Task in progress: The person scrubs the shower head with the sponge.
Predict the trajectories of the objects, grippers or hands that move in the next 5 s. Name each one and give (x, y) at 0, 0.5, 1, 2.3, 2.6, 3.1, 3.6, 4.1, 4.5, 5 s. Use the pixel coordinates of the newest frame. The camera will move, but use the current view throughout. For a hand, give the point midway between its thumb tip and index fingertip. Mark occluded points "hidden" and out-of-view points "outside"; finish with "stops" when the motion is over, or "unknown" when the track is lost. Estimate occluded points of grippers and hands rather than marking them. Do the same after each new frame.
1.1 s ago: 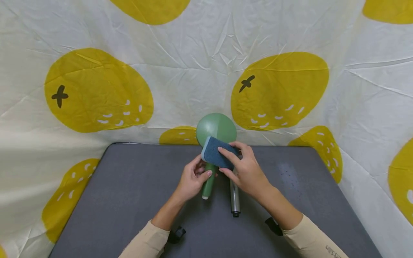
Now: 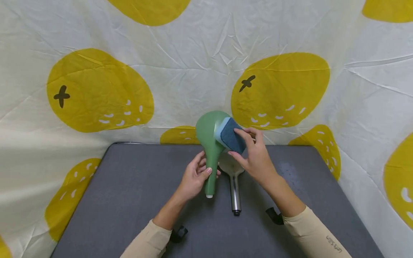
green and white shower head: (212, 140) (207, 135) (213, 145) (222, 132) (215, 164) (218, 154) (217, 153) (223, 138) (221, 159) (218, 158)
blue sponge: (231, 135) (219, 148) (237, 127) (219, 149) (222, 146) (235, 120) (228, 130) (217, 154) (222, 142) (227, 130)
left hand: (215, 158) (215, 159) (215, 161) (224, 170) (222, 170) (221, 170) (224, 168) (225, 173) (225, 177) (219, 177)
right hand: (237, 143) (227, 155) (243, 134) (225, 157) (227, 153) (240, 124) (233, 136) (223, 161) (226, 149) (230, 137)

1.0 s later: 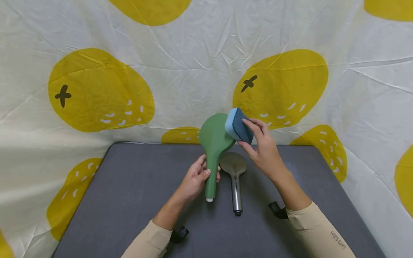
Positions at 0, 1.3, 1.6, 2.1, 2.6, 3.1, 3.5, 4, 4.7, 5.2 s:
green and white shower head: (215, 144) (224, 131) (217, 163) (220, 153) (218, 152) (224, 137) (222, 158) (219, 157) (222, 139) (218, 157)
blue sponge: (239, 126) (221, 148) (224, 145) (237, 118) (230, 128) (219, 153) (223, 141) (228, 129) (220, 155) (224, 141)
left hand: (217, 160) (226, 169) (224, 169) (223, 169) (226, 167) (226, 172) (227, 176) (221, 177) (221, 171) (220, 172)
right hand: (245, 133) (226, 156) (229, 152) (241, 122) (234, 135) (224, 160) (228, 148) (232, 136) (225, 162) (230, 147)

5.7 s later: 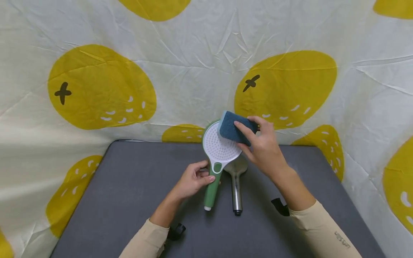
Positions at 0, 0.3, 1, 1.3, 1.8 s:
green and white shower head: (220, 152) (216, 152) (212, 145) (216, 148) (218, 146)
blue sponge: (237, 128) (230, 141) (228, 152) (236, 140) (238, 139)
left hand: (220, 174) (220, 170) (217, 166) stops
right hand: (240, 135) (232, 149) (231, 159) (239, 147) (241, 147)

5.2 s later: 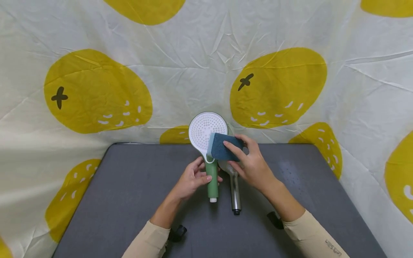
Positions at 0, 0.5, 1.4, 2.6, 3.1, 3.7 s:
blue sponge: (225, 147) (227, 135) (224, 146) (234, 140) (238, 128) (244, 130)
left hand: (218, 167) (219, 172) (220, 170) (215, 168) (213, 170) (210, 160)
right hand: (231, 153) (234, 142) (232, 152) (241, 149) (246, 135) (252, 131)

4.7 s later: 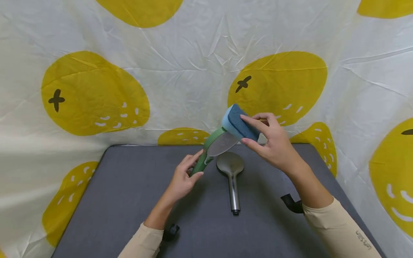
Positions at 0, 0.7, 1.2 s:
green and white shower head: (217, 145) (215, 145) (220, 136)
blue sponge: (239, 124) (233, 130) (215, 151)
right hand: (246, 131) (234, 137) (218, 159)

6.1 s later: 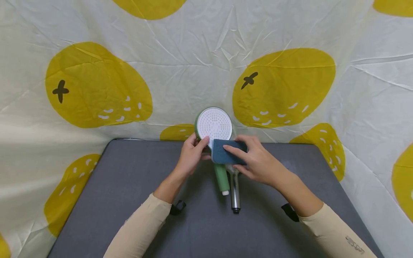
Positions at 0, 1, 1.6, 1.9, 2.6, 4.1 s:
green and white shower head: (214, 134) (212, 134) (210, 133) (210, 132) (206, 133) (198, 131)
blue sponge: (228, 152) (223, 168) (224, 163) (225, 177) (228, 146) (219, 168)
left hand: (213, 135) (212, 132) (208, 131) (206, 131) (200, 132) (200, 127)
right hand: (233, 160) (231, 174) (230, 169) (232, 183) (232, 153) (226, 172)

